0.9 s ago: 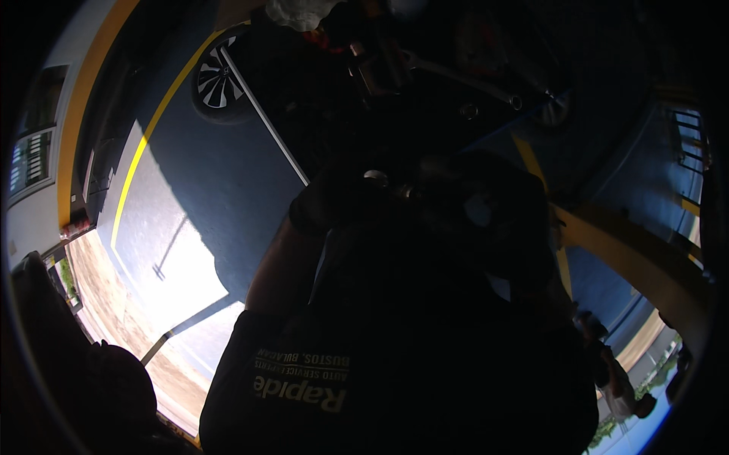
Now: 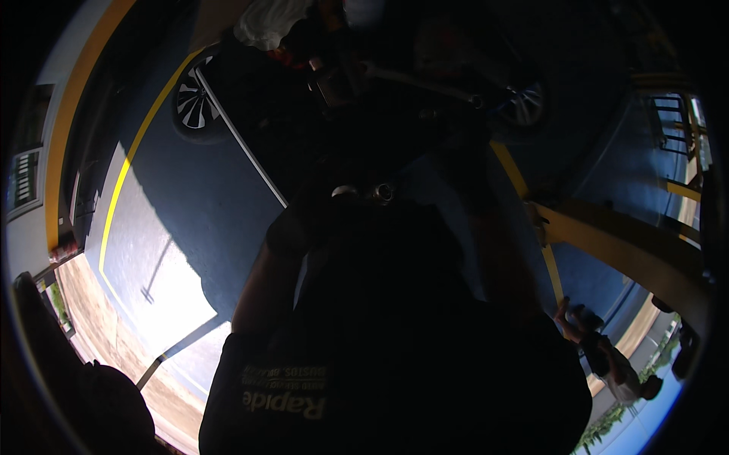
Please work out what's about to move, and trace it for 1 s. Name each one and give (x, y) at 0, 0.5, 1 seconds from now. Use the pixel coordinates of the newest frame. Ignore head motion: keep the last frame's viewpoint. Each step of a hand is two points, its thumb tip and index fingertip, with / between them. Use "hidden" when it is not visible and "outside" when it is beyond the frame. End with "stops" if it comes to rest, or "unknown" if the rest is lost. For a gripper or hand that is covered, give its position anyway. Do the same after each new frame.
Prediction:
small metal socket: (432, 116) (413, 136) (392, 183)
left hand: (353, 207)/(349, 163) (357, 218)/(359, 184) (349, 216)/(352, 196)
right hand: (437, 117)/(444, 108) (407, 148)/(408, 126) (396, 191)/(397, 152)

